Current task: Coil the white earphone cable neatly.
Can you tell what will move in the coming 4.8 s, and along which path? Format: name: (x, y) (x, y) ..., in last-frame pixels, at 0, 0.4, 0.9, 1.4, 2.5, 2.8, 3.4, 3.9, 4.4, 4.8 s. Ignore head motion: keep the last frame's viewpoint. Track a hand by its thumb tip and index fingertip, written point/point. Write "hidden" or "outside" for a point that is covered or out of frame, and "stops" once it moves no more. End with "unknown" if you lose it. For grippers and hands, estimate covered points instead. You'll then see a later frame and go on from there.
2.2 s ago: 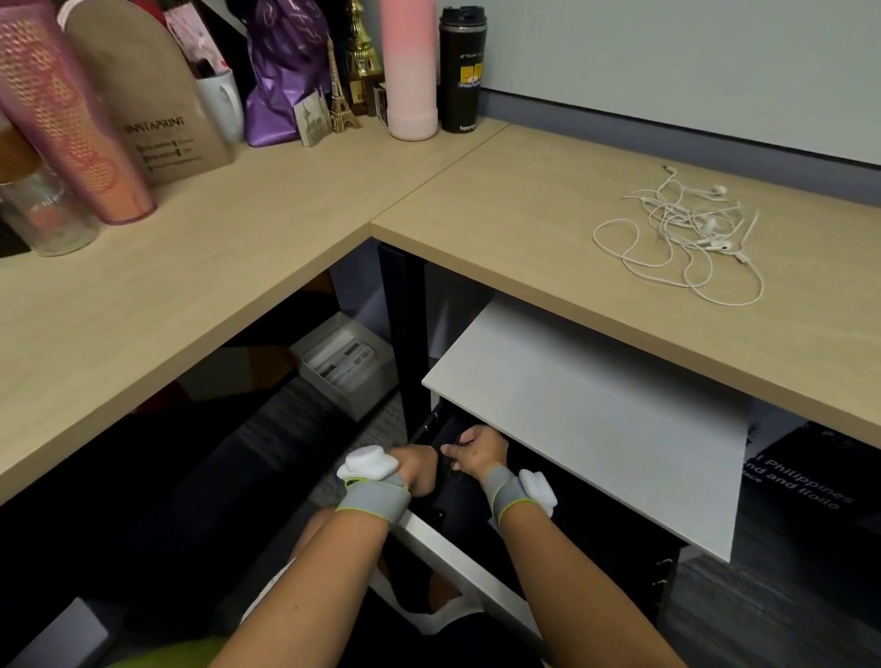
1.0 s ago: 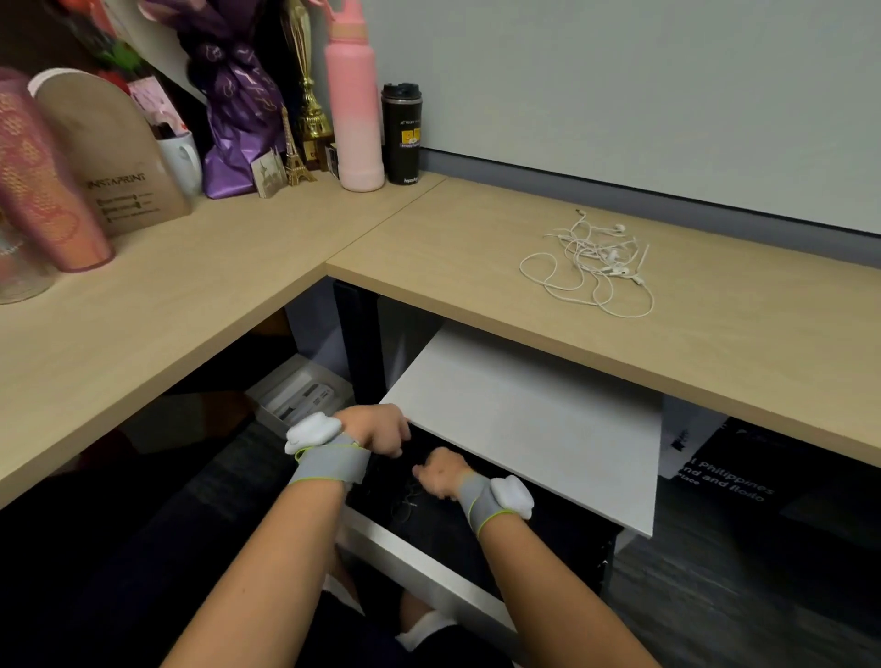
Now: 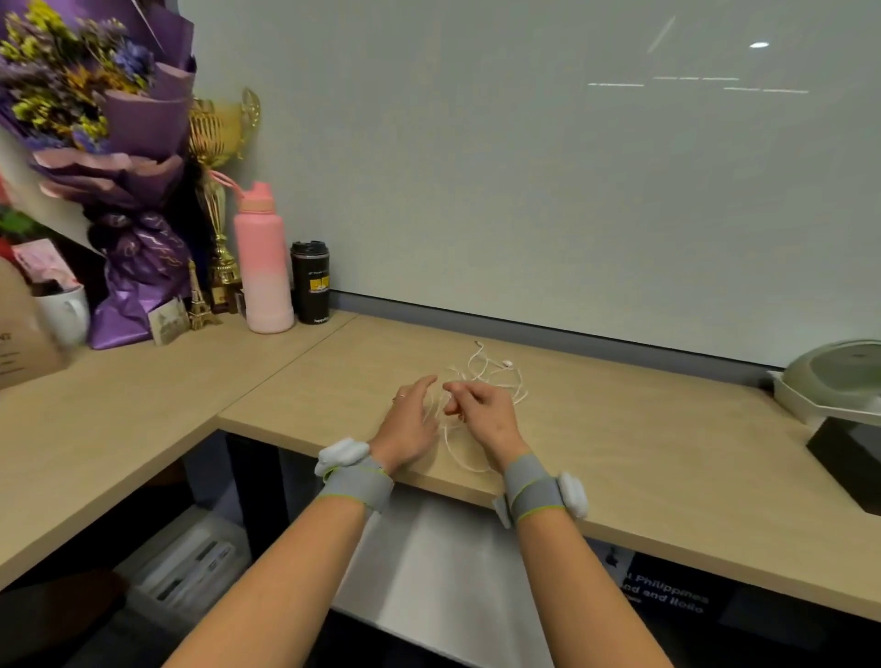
white wired earphones: (465, 406) (468, 404) (407, 399) (429, 423) (348, 385) (370, 391) (317, 416) (292, 437) (317, 478) (313, 465)
left hand: (433, 416)/(433, 378) (433, 407)/(425, 422) (361, 315)/(372, 323) (436, 418)/(421, 377) (334, 334)/(351, 329) (377, 343)/(387, 338) (302, 404)/(306, 401) (197, 409)/(234, 433) (257, 380)/(298, 391) (259, 364)/(301, 381)
right hand: (453, 389)/(443, 395) (508, 296)/(503, 279) (440, 424)/(454, 415) (484, 419)/(476, 408) (454, 432)/(471, 420) (407, 368)/(387, 382) (351, 383)/(339, 402) (383, 382)/(377, 390) (320, 433)/(303, 463) (307, 418)/(305, 416)

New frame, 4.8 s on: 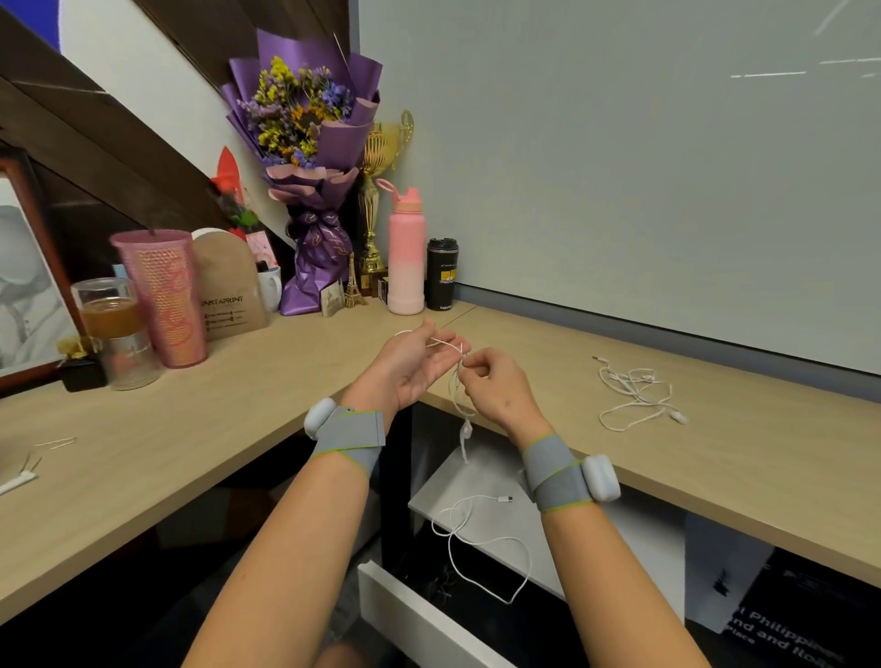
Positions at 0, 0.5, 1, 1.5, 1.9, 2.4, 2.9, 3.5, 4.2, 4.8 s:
white wired earphones: (463, 406) (467, 399) (491, 446) (500, 432) (492, 462) (447, 402) (457, 414) (479, 362) (476, 387) (464, 379)
left hand: (431, 322)/(459, 340) (410, 325)/(435, 334) (456, 350)/(451, 344) (419, 352)/(428, 368) (495, 448)/(488, 470) (444, 317)/(451, 322) (402, 445)/(403, 423) (443, 349)/(447, 365) (425, 394)/(425, 414) (426, 378)/(428, 396)
right hand: (462, 368)/(460, 367) (476, 357)/(469, 369) (482, 350)/(478, 362) (515, 325)/(506, 343) (487, 328)/(482, 343) (493, 347)/(455, 380) (520, 323)/(506, 340) (563, 317)/(547, 326) (526, 364)/(517, 377) (498, 363)/(487, 378)

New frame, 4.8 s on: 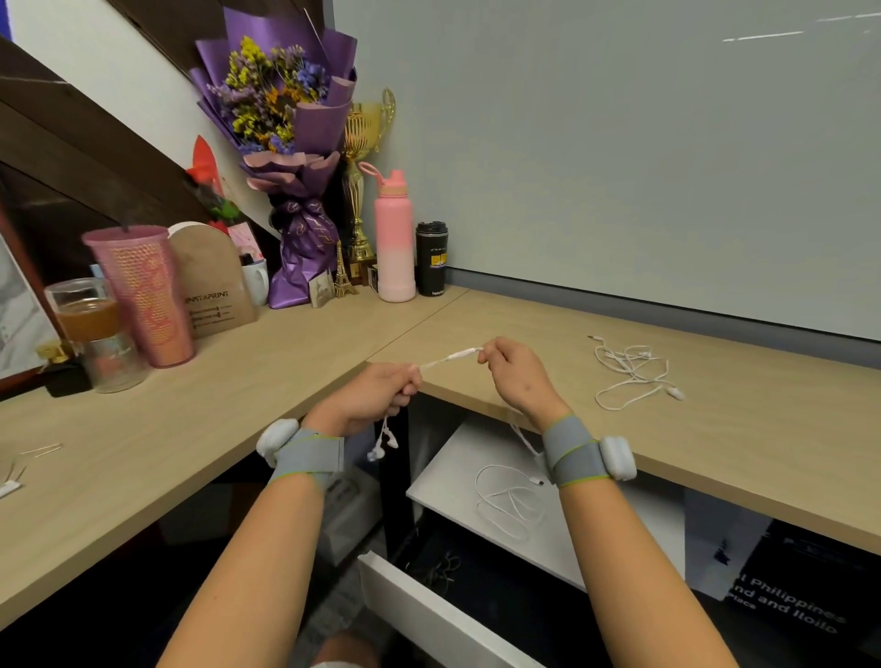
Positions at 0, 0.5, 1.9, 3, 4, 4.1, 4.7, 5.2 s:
white wired earphones: (454, 365) (433, 370) (441, 400) (415, 394) (429, 401) (420, 400) (418, 394) (390, 404)
left hand: (416, 366)/(419, 385) (372, 338)/(387, 342) (443, 365)/(458, 390) (371, 351)/(387, 358) (430, 359)/(451, 368) (421, 355)/(437, 356) (395, 362)/(412, 358) (361, 363)/(371, 360)
right hand: (488, 347)/(478, 363) (464, 371)/(457, 387) (444, 369)/(458, 359) (441, 406)/(430, 407) (444, 356)/(450, 352) (456, 361)/(456, 364) (428, 390)/(430, 384) (450, 405)/(441, 420)

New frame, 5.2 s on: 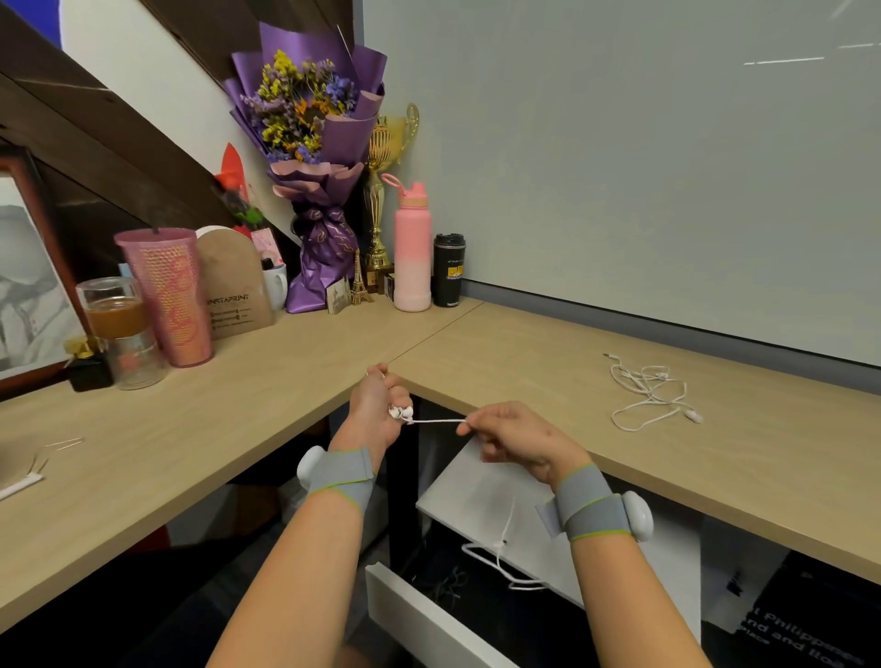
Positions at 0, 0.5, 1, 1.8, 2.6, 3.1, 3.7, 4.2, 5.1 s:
white wired earphones: (406, 415) (437, 406) (428, 394) (423, 398) (423, 389) (409, 398) (432, 417) (433, 424) (433, 432)
left hand: (378, 371)/(389, 369) (442, 372)/(468, 397) (426, 356)/(438, 361) (414, 358)/(438, 367) (416, 359)/(430, 362) (385, 358)/(395, 364) (434, 382)/(454, 421) (452, 399)/(455, 414) (446, 400)/(441, 417)
right hand: (466, 418)/(458, 433) (457, 372)/(460, 366) (474, 382)/(469, 379) (460, 385)/(448, 396) (446, 409)/(433, 424) (446, 440)/(432, 453) (475, 364)/(466, 359) (485, 364)/(480, 357) (451, 444)/(442, 437)

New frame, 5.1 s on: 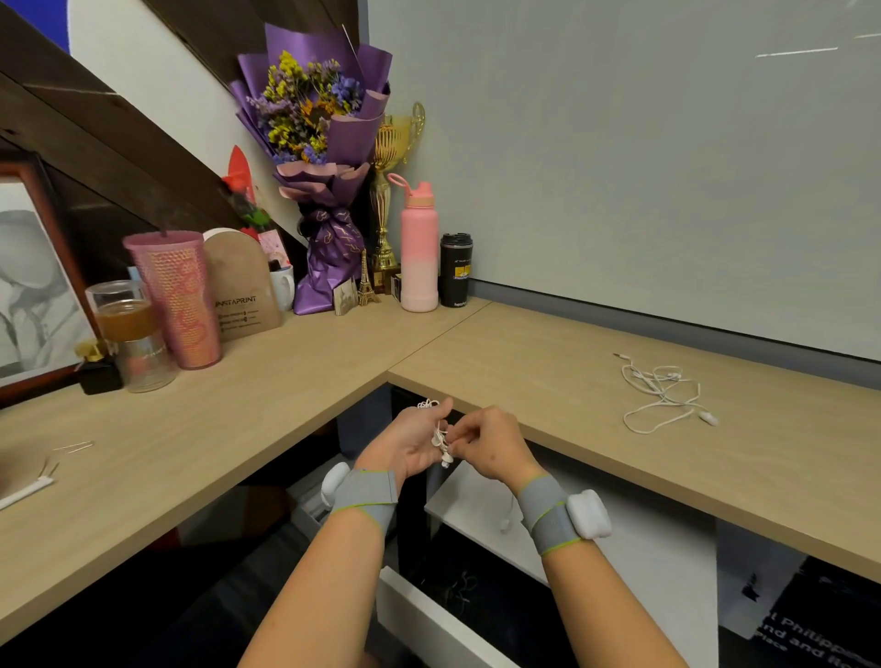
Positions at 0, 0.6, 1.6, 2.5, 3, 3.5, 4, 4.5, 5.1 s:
white wired earphones: (440, 435) (434, 423) (440, 449) (443, 446) (469, 407) (485, 452) (471, 386) (492, 436) (460, 398)
left hand: (454, 402)/(449, 420) (420, 389)/(435, 397) (464, 425)/(468, 434) (467, 423)/(473, 432) (461, 414)/(449, 428) (454, 457)/(456, 466) (461, 389)/(457, 410) (482, 432)/(479, 449) (449, 401)/(455, 423)
right hand: (459, 447)/(450, 440) (447, 443)/(446, 438) (458, 412)/(459, 403) (462, 419)/(457, 416) (479, 400)/(475, 400) (503, 427)/(493, 426) (467, 429)/(456, 437) (479, 410)/(480, 400) (473, 416)/(467, 396)

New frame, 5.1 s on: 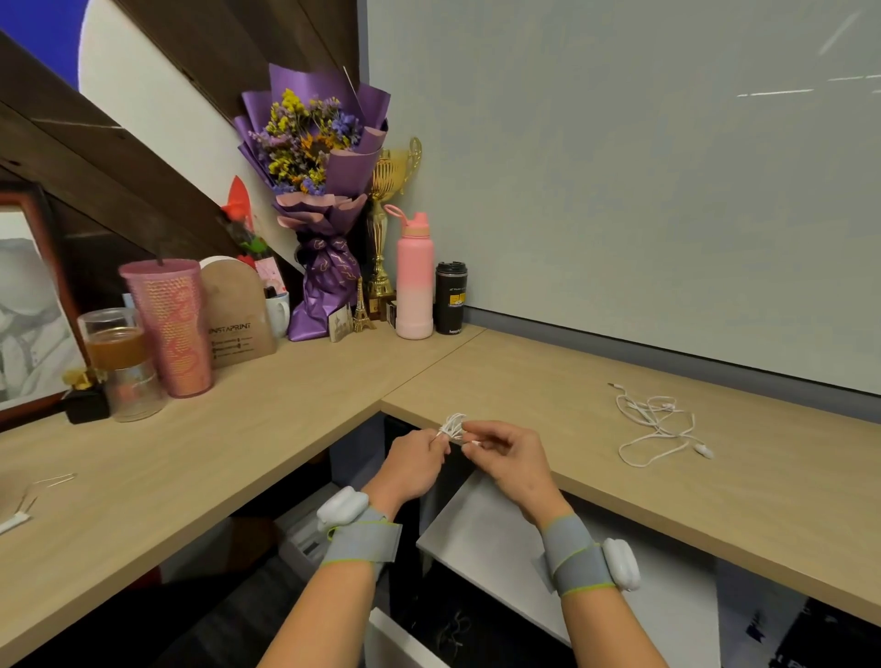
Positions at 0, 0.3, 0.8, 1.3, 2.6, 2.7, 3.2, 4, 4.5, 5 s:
left hand: (442, 432)/(448, 455) (440, 428)/(444, 449) (442, 425)/(444, 446) (437, 420)/(437, 442) (443, 432)/(442, 444) (443, 432)/(442, 444) (449, 432)/(443, 442) (448, 428)/(449, 429) (454, 432)/(469, 416) (455, 449)/(461, 459)
right hand: (466, 449)/(460, 428) (460, 430)/(460, 420) (467, 424)/(468, 415) (462, 420)/(465, 418) (460, 425)/(461, 415) (457, 422)/(461, 416) (449, 423)/(457, 419) (448, 426)/(454, 420) (469, 431)/(466, 421) (465, 440)/(469, 432)

